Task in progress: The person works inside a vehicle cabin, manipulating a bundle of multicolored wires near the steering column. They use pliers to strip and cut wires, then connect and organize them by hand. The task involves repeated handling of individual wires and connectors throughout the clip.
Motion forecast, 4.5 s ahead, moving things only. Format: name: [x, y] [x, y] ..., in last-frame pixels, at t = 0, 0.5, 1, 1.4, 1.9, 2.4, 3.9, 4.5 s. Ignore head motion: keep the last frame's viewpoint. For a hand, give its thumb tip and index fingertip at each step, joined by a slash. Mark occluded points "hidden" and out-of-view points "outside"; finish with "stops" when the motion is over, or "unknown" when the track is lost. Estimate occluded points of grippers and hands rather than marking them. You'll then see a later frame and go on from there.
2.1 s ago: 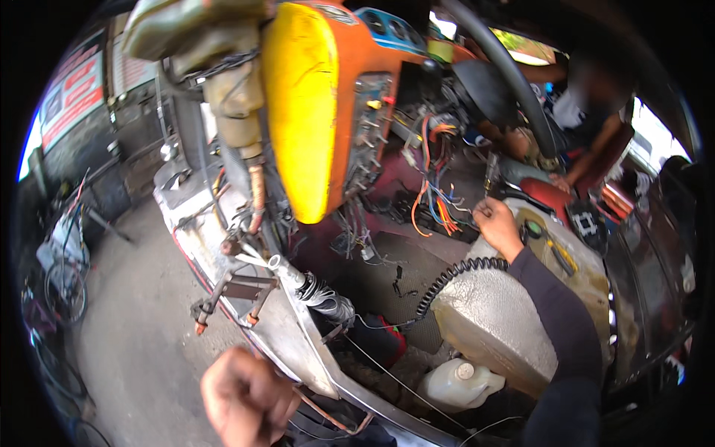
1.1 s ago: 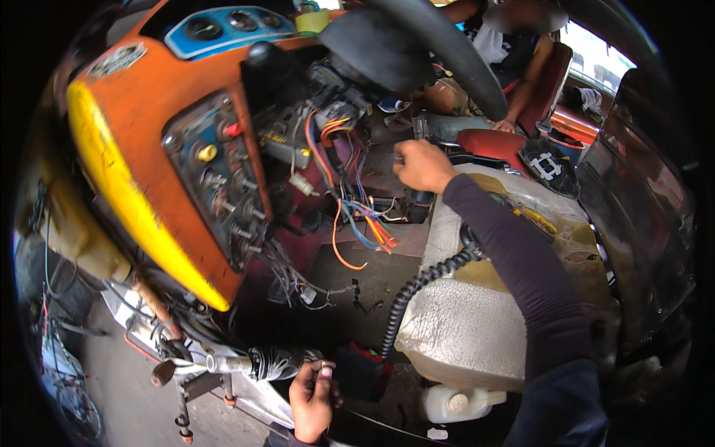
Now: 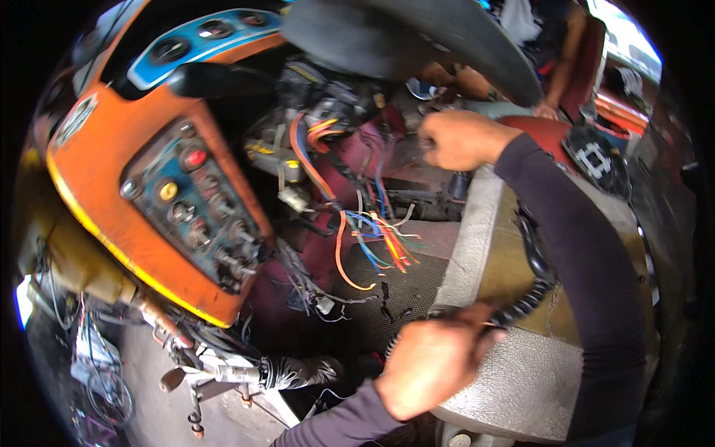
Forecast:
multicolored wire bundle: [378, 184] [382, 152] [381, 158] [419, 163] [421, 172] [413, 154] [439, 158] [438, 161]
black coiled cable: [516, 310] [447, 328] [461, 318] stops
left hand: [496, 337]/[490, 307] [498, 351]/[501, 318] [467, 380]/[476, 354] [475, 390]/[482, 361] [469, 387]/[474, 363] [412, 353]/[417, 333] [400, 344]/[405, 331] [399, 345]/[402, 330]
right hand: [434, 160]/[437, 151] [374, 151]/[374, 126] [385, 138]/[380, 133] [423, 116]/[422, 115] [424, 120]/[422, 129] [426, 153]/[418, 150] [430, 151]/[426, 150] [424, 152]/[429, 152]

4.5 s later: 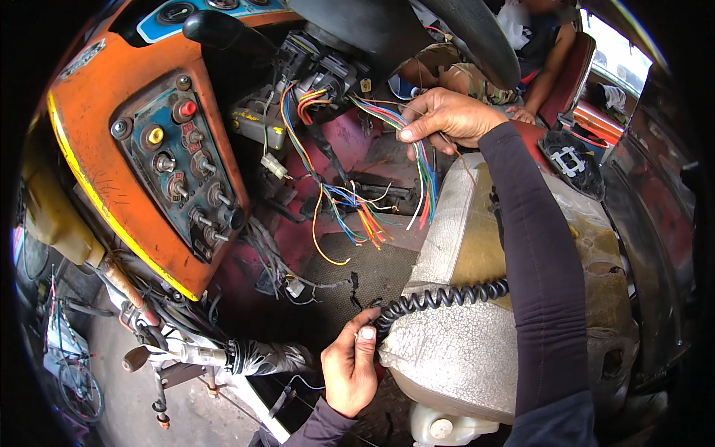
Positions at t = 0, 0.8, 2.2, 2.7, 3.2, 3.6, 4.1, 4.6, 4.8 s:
multicolored wire bundle: [416, 140] [409, 136] [370, 140] [421, 114] [401, 128] [405, 127] [420, 146] [409, 166] [392, 131]
thin white wire: hidden hidden hidden hidden hidden hidden hidden [308, 440] [313, 372]
left hand: [371, 327]/[374, 312] [373, 328]/[376, 312] [380, 325]/[382, 310] [380, 324]/[384, 308] [348, 318]/[357, 309] [377, 314]/[381, 300] [380, 333]/[382, 315] [324, 337]/[339, 343] [338, 247]/[353, 254]
right hand: [401, 135]/[406, 137] [410, 133]/[399, 136] [344, 141]/[350, 137] [399, 98]/[397, 102] [386, 117]/[376, 127] [398, 127]/[391, 126] [413, 157]/[406, 143] [405, 172]/[395, 166] [419, 182]/[402, 156]

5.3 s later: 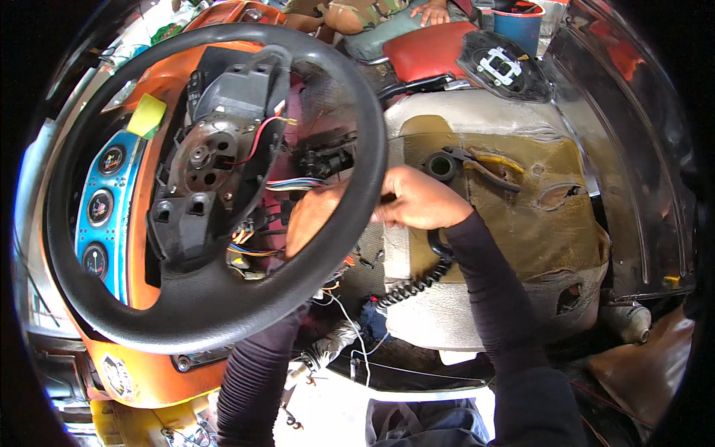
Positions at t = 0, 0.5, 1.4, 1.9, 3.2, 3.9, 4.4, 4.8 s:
multicolored wire bundle: [304, 183] [300, 195] [297, 188] [298, 190] [297, 183] [312, 174] [320, 176] [325, 177]
black tape roll with green core: [441, 167] [455, 172] [478, 183] [480, 193] stops
thin white wire: [360, 335] [374, 333] [368, 335] [369, 330] [360, 334] [374, 360] [357, 421] outside
left hand: [360, 209]/[360, 187] [356, 205]/[357, 195] [375, 212]/[370, 199] [364, 234]/[361, 213] [353, 213]/[343, 198] [292, 272]/[317, 276] [344, 440]/[352, 437] outside
right hand: [364, 212]/[352, 200] [407, 151]/[414, 146] [466, 205]/[465, 176] [377, 217]/[382, 201] [382, 258]/[387, 253] [402, 216]/[410, 207] [295, 170]/[292, 156] [297, 170]/[295, 159]

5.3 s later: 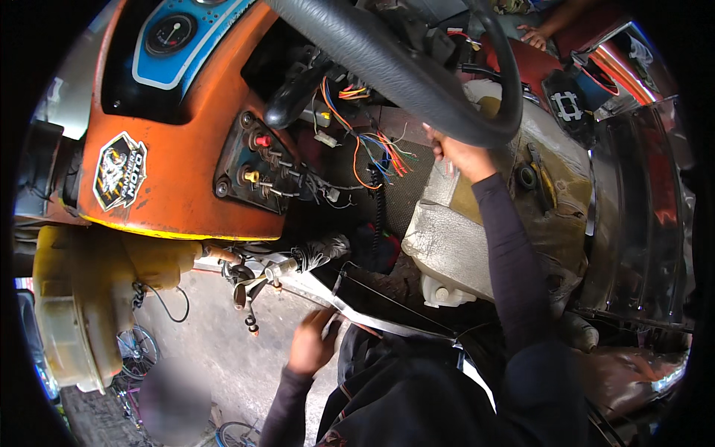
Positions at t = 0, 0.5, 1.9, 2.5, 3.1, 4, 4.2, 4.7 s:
multicolored wire bundle: [444, 156] hidden [459, 131] [395, 95] [395, 88] [402, 94] [401, 94] [384, 85]
yellow-handled pliers: [543, 177] [543, 177] [530, 172] [474, 179] [470, 170] [464, 175] [466, 164] [454, 169]
left hand: [336, 322]/[337, 310] [436, 133]/[449, 115] [455, 139]/[448, 129] [455, 140]/[450, 126] [448, 138]/[445, 131] [460, 152]/[446, 147] [460, 148]/[449, 144] [420, 123]/[430, 117]
right hand: [426, 134]/[426, 129] [458, 138]/[456, 141] [520, 176]/[535, 185] [462, 192]/[475, 196] [464, 186]/[476, 186] [454, 191]/[462, 200] [457, 178]/[469, 184] [447, 187]/[459, 188]

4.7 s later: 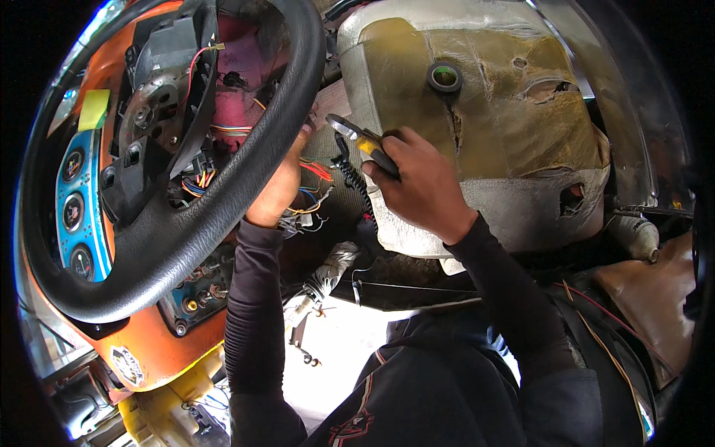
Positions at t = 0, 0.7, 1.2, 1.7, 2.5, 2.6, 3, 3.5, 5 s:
multicolored wire bundle: [235, 131] [301, 130] [242, 131] [244, 130] [248, 134] [247, 131] [241, 129] [250, 130] [253, 131]
yellow-handled pliers: [366, 144] [361, 138] [376, 139] [376, 141] [378, 129] [384, 124] [373, 147] [390, 139] [365, 115]
left hand: [298, 128]/[304, 112] [313, 130]/[318, 123] [335, 124]/[329, 116] [332, 121]/[334, 115] [350, 126]/[328, 124] [344, 119]/[324, 108] [323, 137]/[324, 104] [348, 127]/[337, 111] [348, 109]/[324, 107]
right hand: [371, 169]/[387, 159] [374, 160]/[382, 144] [370, 164]/[394, 162] [378, 158]/[392, 149] [374, 150]/[392, 145] [378, 145]/[397, 142] [383, 168]/[393, 154] [382, 165]/[402, 157] [372, 146]/[387, 137]

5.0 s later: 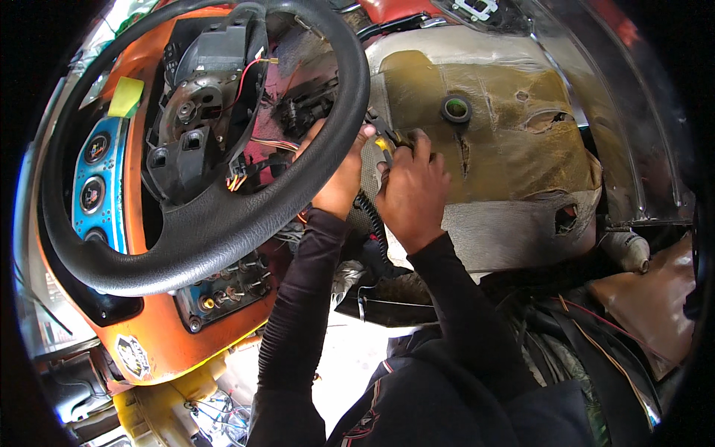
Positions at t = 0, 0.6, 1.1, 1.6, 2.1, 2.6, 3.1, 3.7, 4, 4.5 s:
multicolored wire bundle: [281, 144] [271, 139] [277, 142] [280, 147] [283, 152] [283, 147] [284, 142] [270, 137] stops
yellow-handled pliers: [384, 140] [388, 174] [393, 174] [376, 183] [370, 169] [366, 159] [391, 152] [395, 162] [393, 162] [388, 160]
left hand: [371, 132]/[348, 129] [347, 161]/[345, 138] [363, 156]/[355, 128] [347, 159]/[345, 146] [356, 152]/[344, 134] [362, 130]/[349, 107] [339, 145]/[326, 119] [346, 143]/[339, 109] [348, 144]/[343, 130] [344, 142]/[342, 131]
right hand: [389, 168]/[402, 161] [397, 195]/[405, 181] [387, 197]/[404, 191] [383, 202]/[392, 194] [373, 188]/[386, 177] [369, 176]/[381, 172] [389, 167]/[402, 162] [399, 183]/[412, 175] stops

